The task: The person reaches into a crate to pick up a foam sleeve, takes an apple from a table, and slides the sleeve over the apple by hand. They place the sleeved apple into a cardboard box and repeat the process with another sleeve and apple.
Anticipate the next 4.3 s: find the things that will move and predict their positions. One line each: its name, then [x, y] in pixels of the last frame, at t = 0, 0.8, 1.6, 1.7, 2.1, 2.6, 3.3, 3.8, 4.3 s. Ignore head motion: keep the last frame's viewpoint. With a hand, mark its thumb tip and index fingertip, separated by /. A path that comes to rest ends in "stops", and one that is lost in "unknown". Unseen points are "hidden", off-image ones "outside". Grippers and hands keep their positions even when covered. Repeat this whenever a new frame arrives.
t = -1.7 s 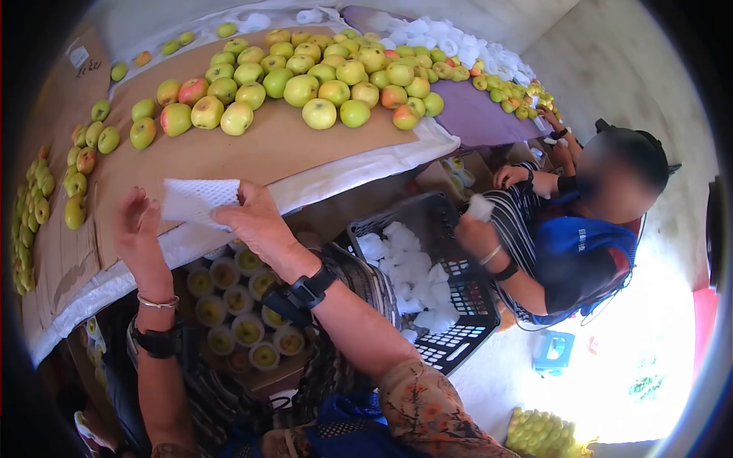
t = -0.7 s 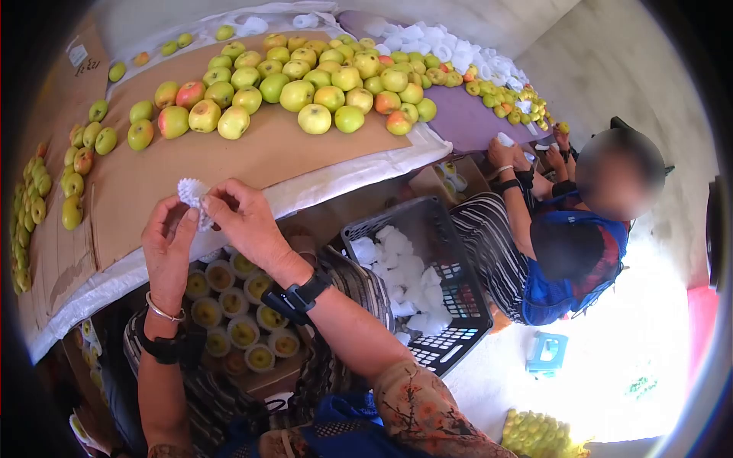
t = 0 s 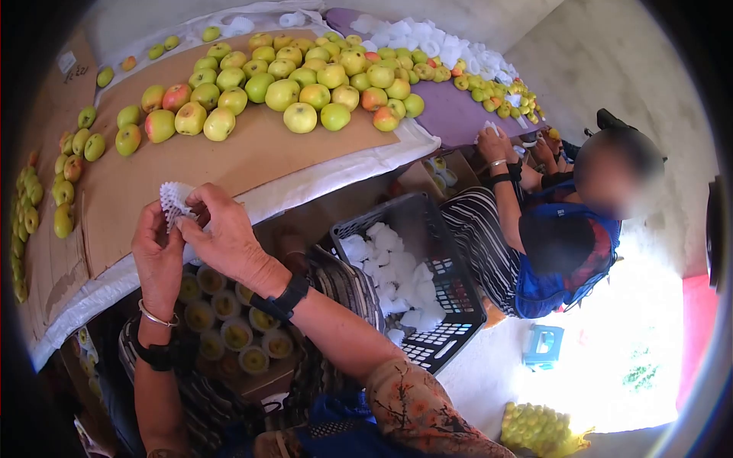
white foam net sleeve: [176, 203] [130, 183] [184, 201] [180, 203] [188, 190] [174, 215] [151, 212] [139, 211] [134, 210]
left hand: [176, 223]/[174, 199] [114, 192]/[114, 186] [170, 212]/[168, 206] [170, 213]/[167, 207] [172, 217]/[171, 216] [171, 218]/[172, 216] [142, 216]/[146, 204] [131, 214]/[133, 200] [123, 212]/[128, 199]
right hand: [184, 223]/[196, 204] [248, 154]/[296, 119] [196, 210]/[199, 200] [195, 209]/[197, 198] [213, 201]/[206, 183] [203, 222]/[189, 200] [188, 226]/[180, 205] [216, 148]/[240, 127] [200, 149]/[223, 128]

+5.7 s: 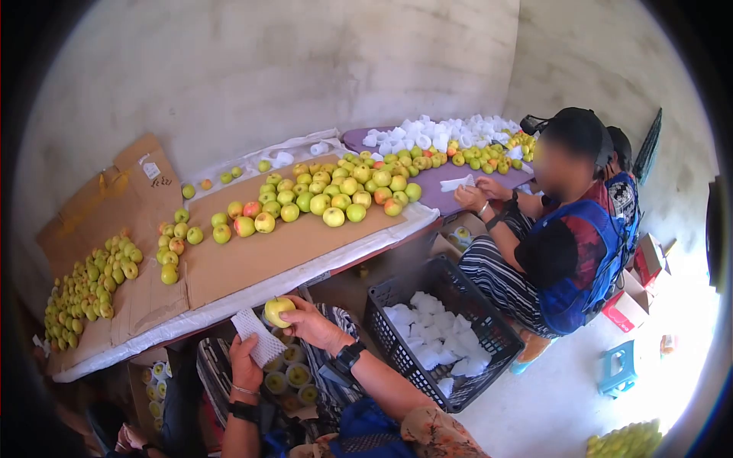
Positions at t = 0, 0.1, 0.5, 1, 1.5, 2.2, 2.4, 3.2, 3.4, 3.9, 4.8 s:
white foam net sleeve: [258, 337] [257, 336] [250, 336] [245, 335] [246, 337] [241, 339] [241, 341] [244, 345] [249, 345] [247, 343] [251, 333]
yellow-green apple: [279, 311] [279, 311] [267, 314] [268, 315] [268, 313] [272, 337] [273, 350] [259, 361] [257, 361] [263, 348] [260, 340]
left hand: [253, 336]/[252, 324] [253, 335]/[251, 323] [246, 334]/[245, 324] [242, 334]/[240, 323] [238, 334]/[237, 321] [231, 335]/[231, 327] [228, 338]/[230, 331] [231, 340]/[235, 332] [235, 340]/[241, 332] [235, 336]/[229, 328] [255, 342]/[252, 339]
right hand: [282, 313]/[274, 301] [283, 314]/[274, 301] [270, 315]/[261, 304] [273, 306]/[262, 309] [272, 307]/[263, 308] [268, 339]/[271, 325] [276, 360]/[269, 341] [263, 371]/[258, 347] [262, 371]/[257, 346] [264, 351]/[266, 333] [267, 331]/[262, 329]

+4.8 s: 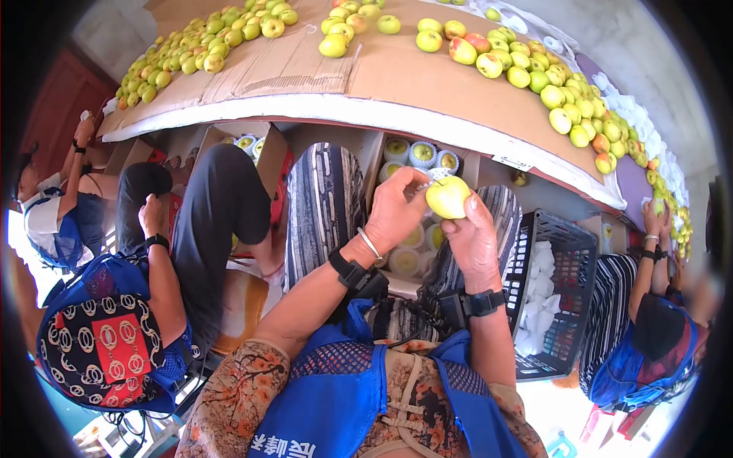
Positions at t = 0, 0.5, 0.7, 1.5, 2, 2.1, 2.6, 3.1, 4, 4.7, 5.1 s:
white foam net sleeve: [436, 179] [427, 180] [427, 174] [429, 184] [435, 175] [434, 173] [448, 186] [438, 178] [433, 166] [436, 178] [429, 192]
yellow-green apple: [448, 197] [439, 199] [440, 200] [434, 207] [433, 188] [430, 185] [442, 203] [441, 195] [433, 188] [425, 196] [425, 211]
left hand: [428, 190]/[425, 183] [424, 181]/[420, 177] [423, 186]/[419, 182] [435, 213]/[426, 185] [433, 196]/[427, 174] [432, 192]/[424, 170] [429, 185]/[432, 178] [399, 162]/[416, 174] [423, 174]/[419, 162] [396, 164]/[420, 158] [412, 176]/[439, 177]
right hand: [474, 198]/[455, 184] [430, 200]/[456, 187] [424, 209]/[468, 181] [436, 217]/[469, 170] [453, 211]/[458, 202] [452, 211]/[459, 203] [441, 213]/[454, 190] [444, 204]/[459, 186] [442, 197]/[449, 191] [419, 216]/[442, 184] [428, 237]/[458, 195]

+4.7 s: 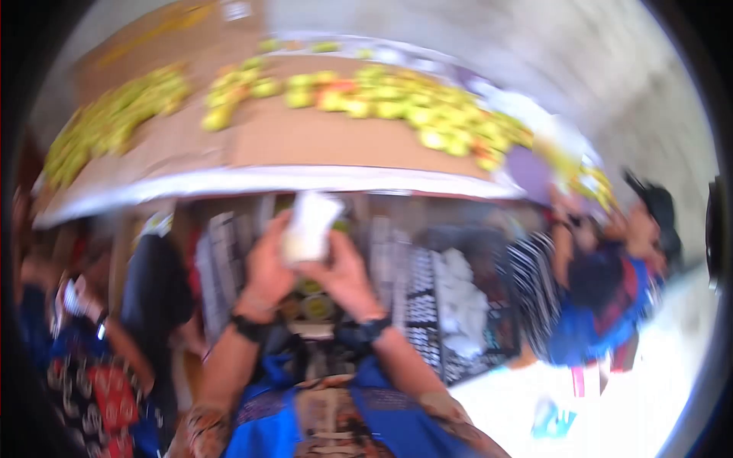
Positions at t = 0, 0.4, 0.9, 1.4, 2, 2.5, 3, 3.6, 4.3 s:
white foam net sleeve: [310, 227] [308, 240] [305, 239] [306, 241] [318, 237] [321, 238] [318, 246] stops
left hand: [275, 223]/[294, 213] [293, 230]/[317, 225] [287, 228]/[310, 220] [289, 231]/[310, 229] [298, 231]/[318, 230] [297, 231]/[321, 232] [296, 230]/[322, 234] [295, 230]/[314, 234] [281, 231]/[303, 236]
right hand: [302, 263]/[318, 231] [315, 279]/[333, 237] [318, 277]/[336, 229] [319, 275]/[334, 232] [313, 277]/[331, 233] [309, 277]/[323, 238] [306, 278]/[332, 232] [304, 278]/[328, 240] [343, 255]/[355, 240]

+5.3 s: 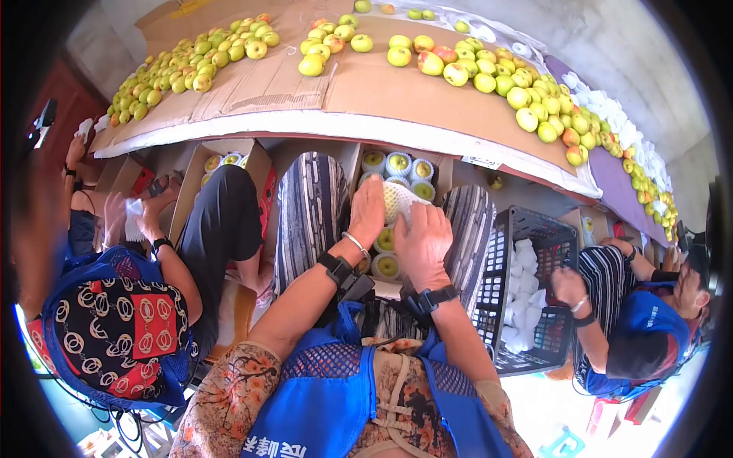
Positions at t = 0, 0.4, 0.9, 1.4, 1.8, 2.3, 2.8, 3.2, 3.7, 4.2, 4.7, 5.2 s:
white foam net sleeve: [397, 203] [396, 205] [406, 211] [396, 208] [403, 204] [407, 204] [405, 208] [397, 200] [400, 200] [389, 211] [404, 216] [385, 220]
yellow-green apple: [388, 203] [391, 204] [403, 213] [399, 209] [404, 203] [408, 203] [405, 208] [396, 199] [400, 199] [390, 211] [407, 215] [387, 217]
left hand: [378, 183]/[378, 187] [379, 181]/[381, 188] [400, 185]/[410, 196] [386, 177]/[406, 184] [384, 172]/[409, 183] [394, 186]/[399, 178] [400, 187]/[405, 179] [385, 177]/[394, 178] [390, 179]/[401, 181] [391, 188]/[389, 194] [401, 191]/[409, 192] [357, 142]/[368, 145]
right hand: [404, 218]/[412, 214] [406, 223]/[413, 199] [398, 230]/[413, 194] [421, 209]/[422, 202] [419, 207]/[404, 202] [412, 208]/[410, 201] [414, 206]/[411, 201] [399, 219]/[410, 196] [385, 220]/[420, 183] [380, 243]/[416, 194] [396, 231]/[416, 183] [379, 219]/[392, 208]

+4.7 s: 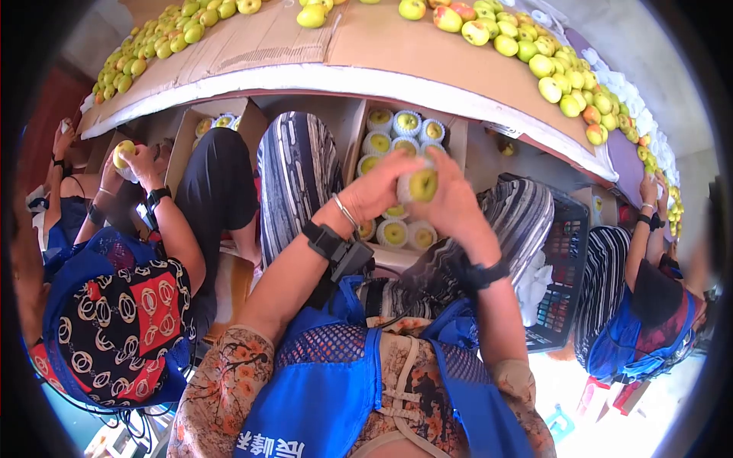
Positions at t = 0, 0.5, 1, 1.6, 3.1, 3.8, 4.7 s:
white foam net sleeve: [418, 187] [395, 187] [363, 215] hidden [370, 221] hidden hidden
yellow-green apple: [421, 185] [397, 184] [365, 212] hidden [370, 221] hidden hidden
left hand: [417, 159]/[424, 158] [366, 101]/[378, 104] [372, 112]/[383, 115] [393, 173]/[396, 166] [371, 197]/[389, 192] [392, 236]/[402, 232] [412, 216]/[418, 192]
right hand: [409, 203]/[433, 150] [388, 186]/[402, 173] [358, 218]/[375, 207] [361, 230]/[375, 209] [423, 163]/[425, 164] [535, 143]/[531, 141] [523, 141]/[518, 137]

